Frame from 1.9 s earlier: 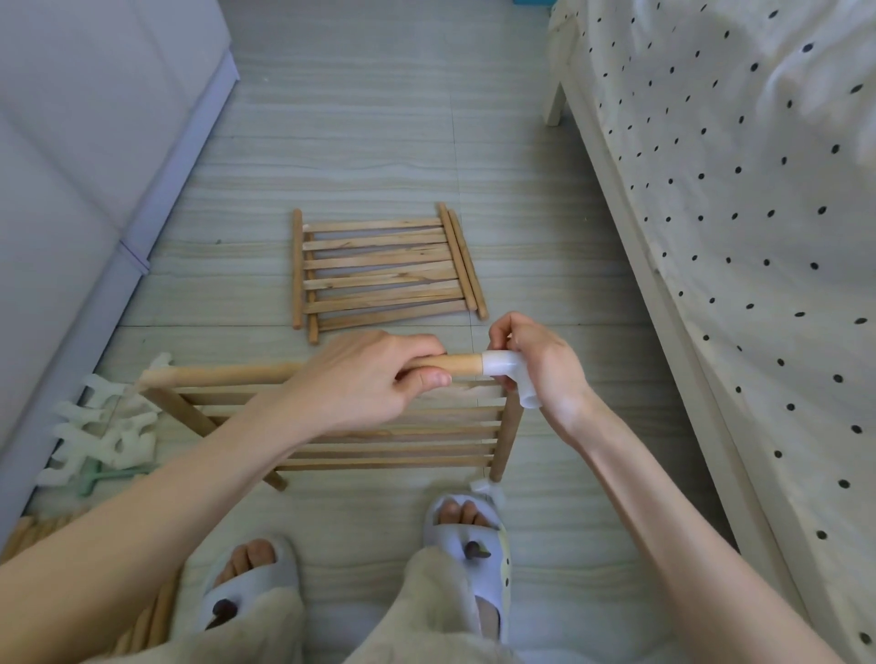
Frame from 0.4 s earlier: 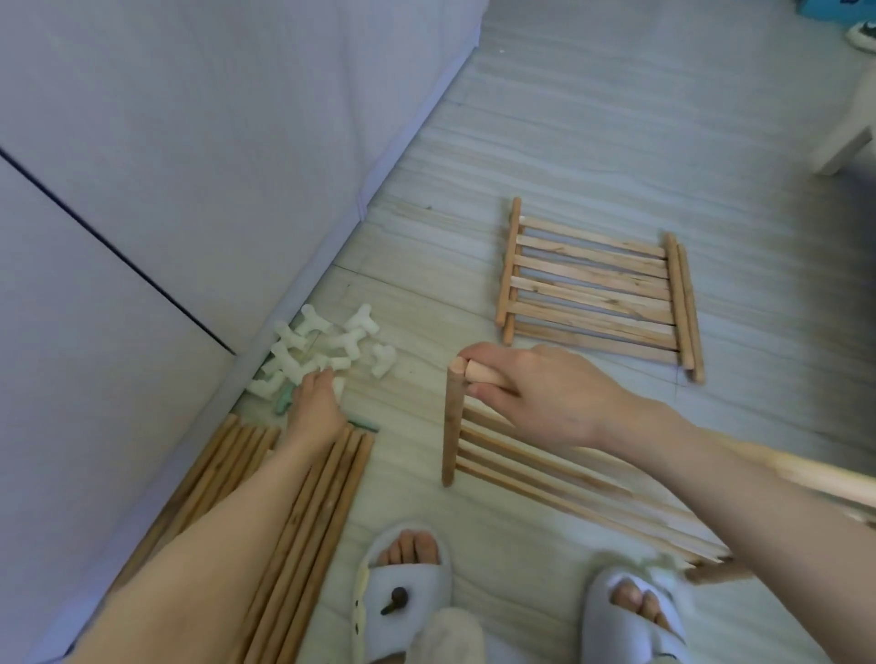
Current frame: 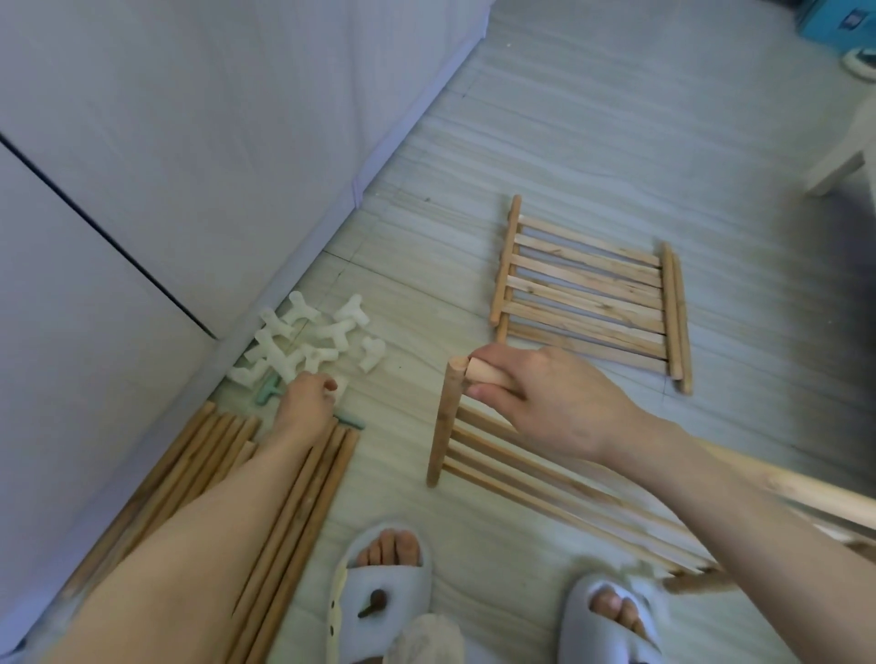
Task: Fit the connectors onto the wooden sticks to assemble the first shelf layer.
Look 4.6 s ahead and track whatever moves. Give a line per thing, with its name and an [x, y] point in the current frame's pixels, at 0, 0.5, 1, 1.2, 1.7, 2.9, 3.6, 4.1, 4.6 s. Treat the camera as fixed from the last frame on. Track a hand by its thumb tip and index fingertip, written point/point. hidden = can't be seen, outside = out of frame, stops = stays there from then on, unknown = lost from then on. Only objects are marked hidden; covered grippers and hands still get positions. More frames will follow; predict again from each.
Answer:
slatted wooden shelf panel: [575, 486] [606, 533] [630, 583] [626, 586] [629, 584] [674, 614] [749, 607] outside [721, 654]
round wooden stick: [719, 459] [709, 488] [695, 526] [692, 523] [695, 521] [748, 534] outside outside outside
white plastic corner connector: [335, 389] [382, 378] [418, 420] [412, 415] [415, 408] [485, 413] [723, 320] outside outside
white plastic corner connector: [646, 582] outside hidden hidden hidden outside outside hidden hidden
left hand: [325, 391]/[330, 384] [369, 353]/[395, 360] [427, 395]/[431, 403] [396, 369]/[424, 394] [395, 367]/[429, 389] [469, 383]/[478, 353] [697, 379]/[720, 262] outside outside
right hand: [464, 378]/[458, 362] [511, 424]/[512, 403] [582, 488]/[586, 465] [584, 486]/[585, 466] [586, 479]/[584, 456] [635, 483]/[629, 461] outside/[868, 451] outside outside

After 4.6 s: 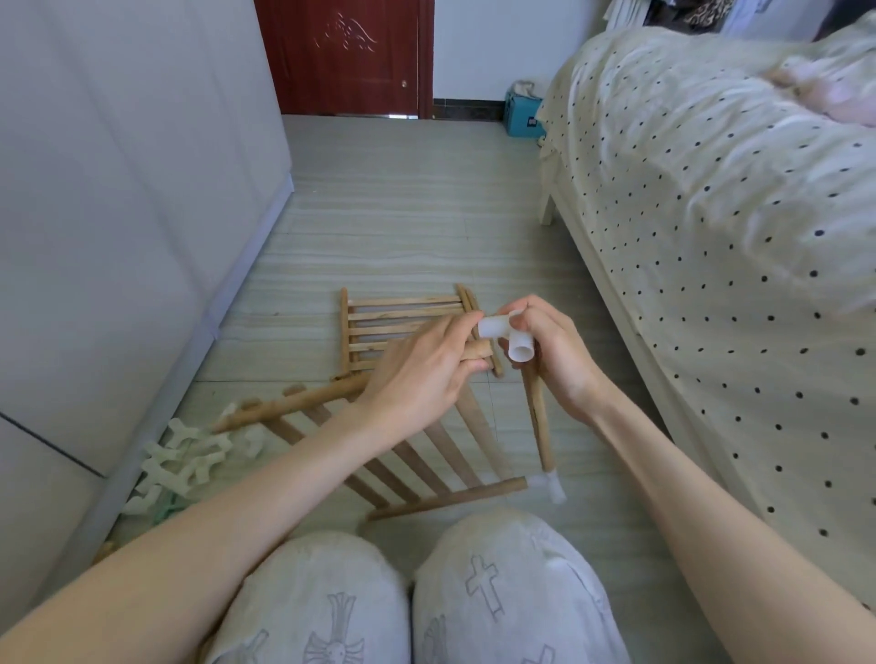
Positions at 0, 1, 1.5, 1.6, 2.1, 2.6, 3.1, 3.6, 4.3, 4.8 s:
slatted wooden shelf panel: [397, 452] [416, 403] [400, 410] [398, 409] [391, 419] [394, 424] [369, 436] [366, 438] [353, 438] [345, 442]
round wooden stick: [538, 418] [527, 439] [520, 440] [519, 439] [514, 446] [512, 453] [495, 463] [489, 477] [476, 471] [476, 476]
white plastic corner connector: [549, 485] [507, 478] [499, 475] [498, 474] [489, 480] [493, 485] [471, 497] [451, 511] [440, 505] [441, 502]
white plastic corner connector: [509, 334] [541, 394] [529, 398] [529, 399] [532, 412] [526, 413] [508, 411] [508, 420] [492, 417] [492, 421]
white plastic corner connector: hidden hidden hidden hidden hidden hidden [297, 486] [278, 483] hidden hidden
left hand: [488, 354]/[480, 303] [502, 400]/[516, 369] [496, 386]/[494, 374] [496, 385]/[495, 374] [529, 379]/[493, 406] [514, 407]/[493, 411] [472, 405]/[474, 396] [481, 412]/[479, 413] [461, 413]/[458, 410] [474, 431]/[460, 430]
right hand: [507, 320]/[499, 328] [540, 370]/[535, 390] [524, 369]/[519, 390] [521, 370]/[517, 393] [528, 380]/[513, 407] [524, 383]/[505, 413] [488, 414]/[506, 424] [511, 429]/[517, 438] [482, 439]/[497, 440] [495, 433]/[501, 438]

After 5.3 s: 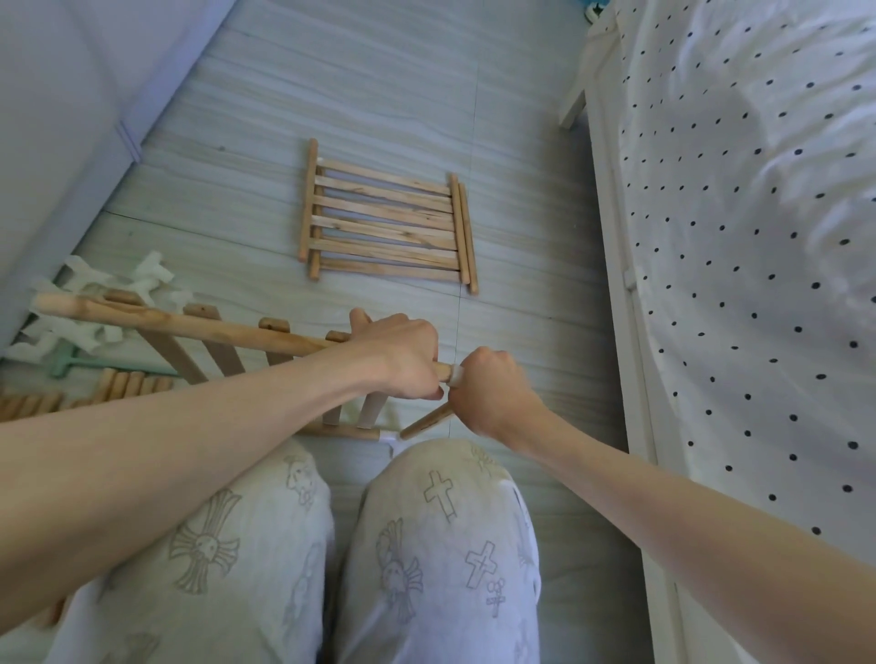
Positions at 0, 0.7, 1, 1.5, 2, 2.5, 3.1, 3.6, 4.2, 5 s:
slatted wooden shelf panel: [274, 367] [306, 349] [290, 358] [299, 361] [288, 398] [298, 383] [288, 374] [295, 333] [340, 265] [359, 244]
round wooden stick: [427, 420] [485, 382] [485, 394] [480, 405] [475, 416] [470, 427] [467, 429] [468, 389] [468, 350] [470, 299]
white plastic corner connector: [391, 438] [454, 407] [451, 412] [452, 425] hidden hidden hidden hidden [442, 359] [446, 331]
white plastic corner connector: [456, 375] [518, 352] [522, 366] [506, 396] [485, 442] [478, 460] [473, 460] [468, 407] [496, 335] [497, 249]
left hand: [442, 380]/[421, 379] [455, 324]/[460, 338] [468, 358]/[470, 361] [500, 397]/[445, 391] [483, 438]/[447, 435] [480, 448]/[448, 441] [461, 447]/[434, 446] [427, 398]/[443, 364] [464, 301]/[454, 298] [466, 229]/[466, 222]
right hand: [465, 386]/[468, 392] [518, 333]/[485, 340] [517, 350]/[505, 365] [493, 380]/[487, 393] [499, 432]/[476, 435] [480, 449]/[465, 452] [475, 453]/[456, 448] [481, 386]/[469, 405] [515, 255]/[475, 291] [503, 250]/[474, 266]

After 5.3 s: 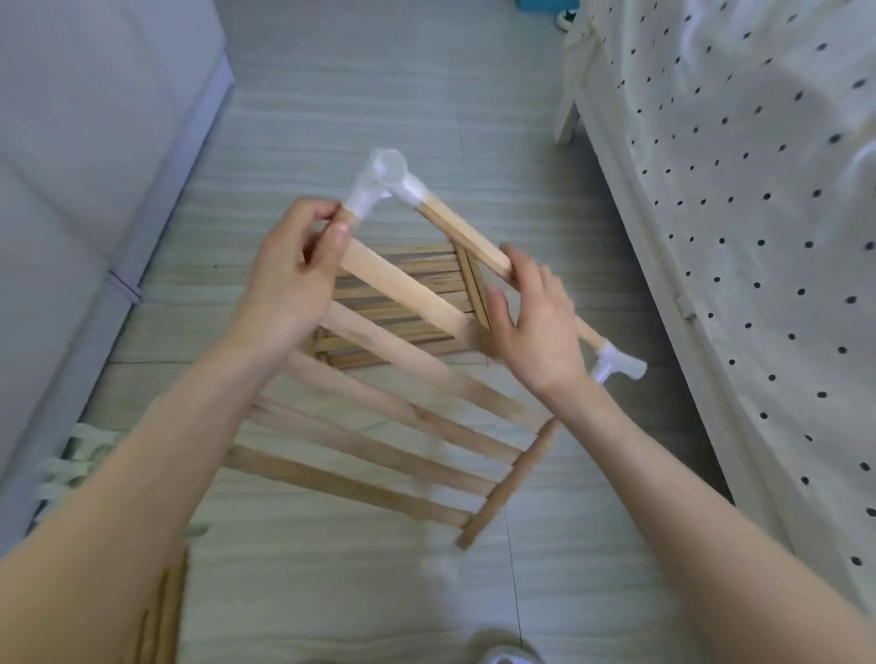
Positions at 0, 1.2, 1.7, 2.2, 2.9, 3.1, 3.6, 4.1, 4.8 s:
slatted wooden shelf panel: [397, 404] [414, 467] [450, 458] [424, 411] [355, 380] [354, 380] [348, 404] [408, 488] [437, 546]
round wooden stick: [504, 267] [355, 396] [370, 419] [388, 469] [322, 431] [323, 431] [324, 450] [375, 558] [399, 627]
white plastic corner connector: [616, 363] [427, 350] [426, 353] [296, 435] [231, 406] [232, 405] [224, 429] [263, 569] [264, 638]
white plastic corner connector: [383, 179] [272, 442] [298, 487] [476, 520] [396, 471] [396, 471] [406, 486] [493, 577] [525, 609]
white plastic corner connector: hidden [600, 451] [616, 370] [261, 284] [196, 255] [191, 257] [172, 297] [249, 396] [228, 457]
round wooden stick: hidden hidden hidden hidden outside outside [184, 524] [193, 590] [279, 569]
left hand: [344, 218]/[352, 213] [296, 471]/[298, 467] [326, 510]/[336, 521] [262, 431]/[281, 433] [180, 585]/[162, 565] [194, 578]/[184, 574] [72, 440]/[100, 450] [79, 454]/[114, 479] [116, 439]/[199, 421]
right hand: [492, 287]/[499, 250] [495, 446]/[520, 407] [530, 450]/[520, 429] [378, 344]/[370, 340] [295, 306]/[312, 305] [295, 309]/[314, 310] [283, 334]/[303, 333] [352, 422]/[361, 422] [285, 535]/[293, 492]

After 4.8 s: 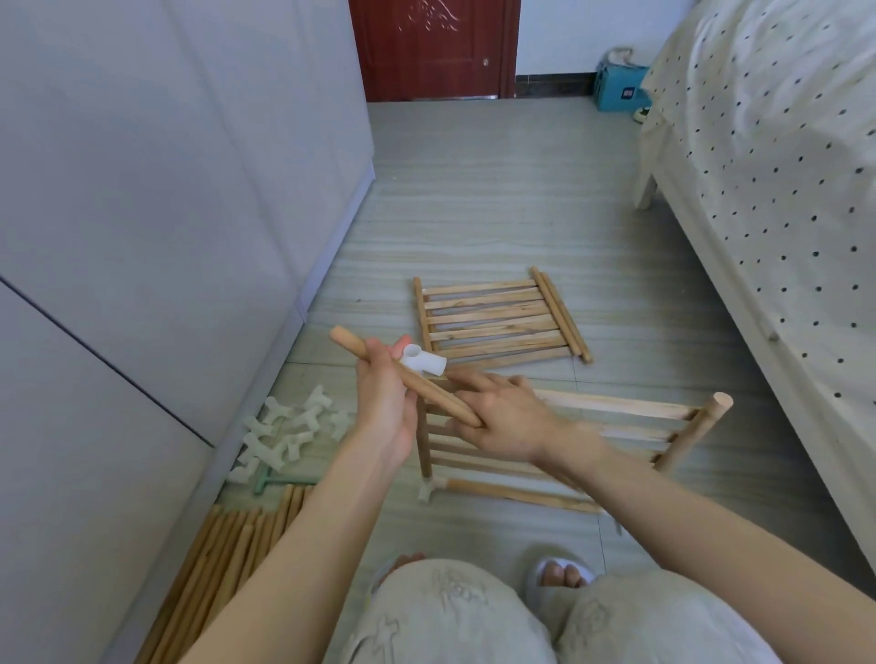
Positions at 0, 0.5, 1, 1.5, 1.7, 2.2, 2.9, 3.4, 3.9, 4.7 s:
slatted wooden shelf panel: [547, 441] [549, 445] [558, 452] [546, 436] [546, 436] [545, 432] [524, 417] [527, 412] [492, 373] [514, 378]
round wooden stick: [520, 494] [538, 498] [544, 501] [540, 496] [538, 494] [540, 486] [513, 475] [512, 476] [473, 417] [483, 427]
white plastic corner connector: [430, 486] [444, 488] [451, 486] [448, 495] [446, 496] [451, 485] [439, 488] [425, 484] [403, 421] [409, 429]
white plastic corner connector: [616, 510] [638, 522] [642, 526] [637, 506] [637, 506] [635, 498] [610, 487] [595, 480] [538, 422] hidden
white plastic corner connector: [420, 361] [438, 368] [445, 367] [437, 366] [438, 367] [436, 375] [430, 368] [430, 352] [401, 323] [398, 325]
round wooden stick: [458, 409] [526, 382] [538, 391] [626, 386] [611, 400] [589, 385] [563, 356] [568, 348] [528, 322] [530, 328]
white plastic corner connector: [338, 423] [338, 423] [338, 423] [338, 423] [338, 423] [338, 423] [338, 423] [338, 423] [338, 423] [434, 340]
left hand: [371, 337]/[405, 340] [448, 366]/[454, 361] [452, 358]/[454, 358] [442, 358]/[444, 354] [436, 356]/[442, 355] [431, 365]/[443, 363] [432, 359]/[435, 354] [424, 382]/[404, 341] [341, 436]/[332, 402] [430, 340]/[430, 328]
right hand: [444, 425]/[444, 409] [502, 385]/[511, 400] [512, 395]/[519, 408] [566, 382]/[612, 401] [571, 397]/[610, 417] [535, 394]/[564, 394] [519, 405]/[529, 394] [487, 368]/[495, 367] [462, 340]/[471, 347] [464, 356]/[463, 342]

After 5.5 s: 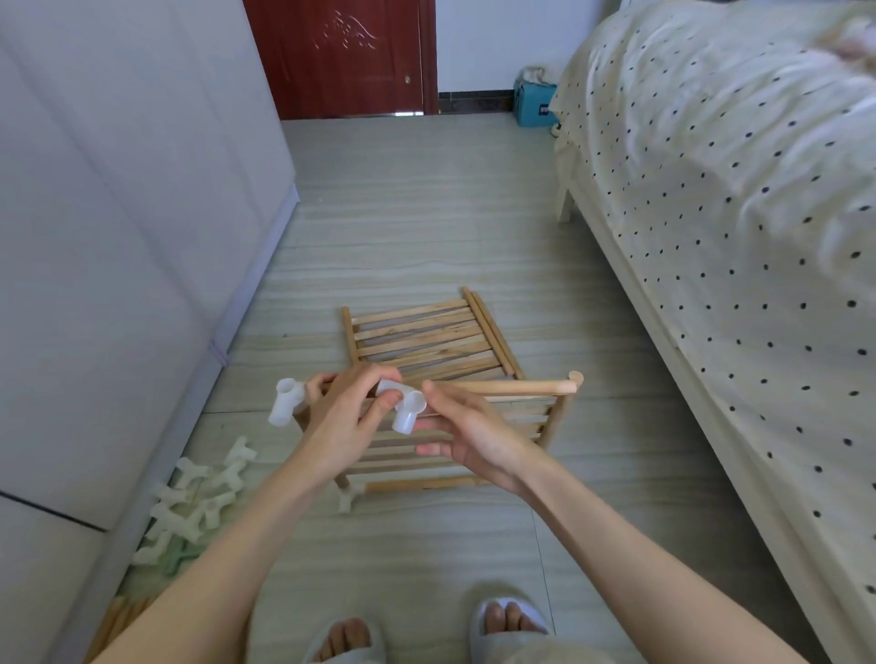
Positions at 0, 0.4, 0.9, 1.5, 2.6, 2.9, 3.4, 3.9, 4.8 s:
slatted wooden shelf panel: [438, 435] [437, 435] [466, 458] [453, 469] [463, 452] [508, 463] [485, 472] [487, 477] [477, 478]
round wooden stick: [422, 483] [449, 487] [471, 503] [463, 524] [527, 521] [661, 479] [612, 465] [619, 483] [572, 497]
white plastic corner connector: [349, 496] [362, 500] [382, 504] [376, 525] [435, 545] [577, 547] [552, 525] [550, 542] [535, 524]
white plastic corner connector: hidden [538, 484] [558, 518] [555, 538] [635, 506] [730, 435] [660, 425] [671, 447] [656, 441]
white plastic corner connector: [287, 400] [294, 400] [297, 401] [280, 415] [259, 443] [364, 522] [370, 531] [368, 534] [365, 527]
round wooden stick: [458, 389] [438, 388] [445, 412] [433, 415] [374, 391] [371, 470] [370, 494] [359, 485] [362, 494]
white plastic corner connector: [404, 404] [475, 385] [607, 386] [609, 434] [513, 343] [399, 398] [382, 438] [353, 430] [358, 447]
left hand: [394, 387]/[401, 382] [420, 388]/[419, 369] [481, 420]/[479, 404] [467, 419]/[466, 403] [448, 360]/[461, 350] [389, 363]/[408, 365] [354, 386]/[376, 412] [337, 374]/[354, 413] [374, 388]/[385, 400]
right hand: [420, 382]/[399, 395] [476, 393]/[472, 378] [599, 411]/[602, 377] [603, 462]/[594, 414] [536, 385]/[530, 344] [456, 379]/[441, 341] [411, 424]/[398, 389] [404, 433]/[403, 405] [421, 445]/[440, 435]

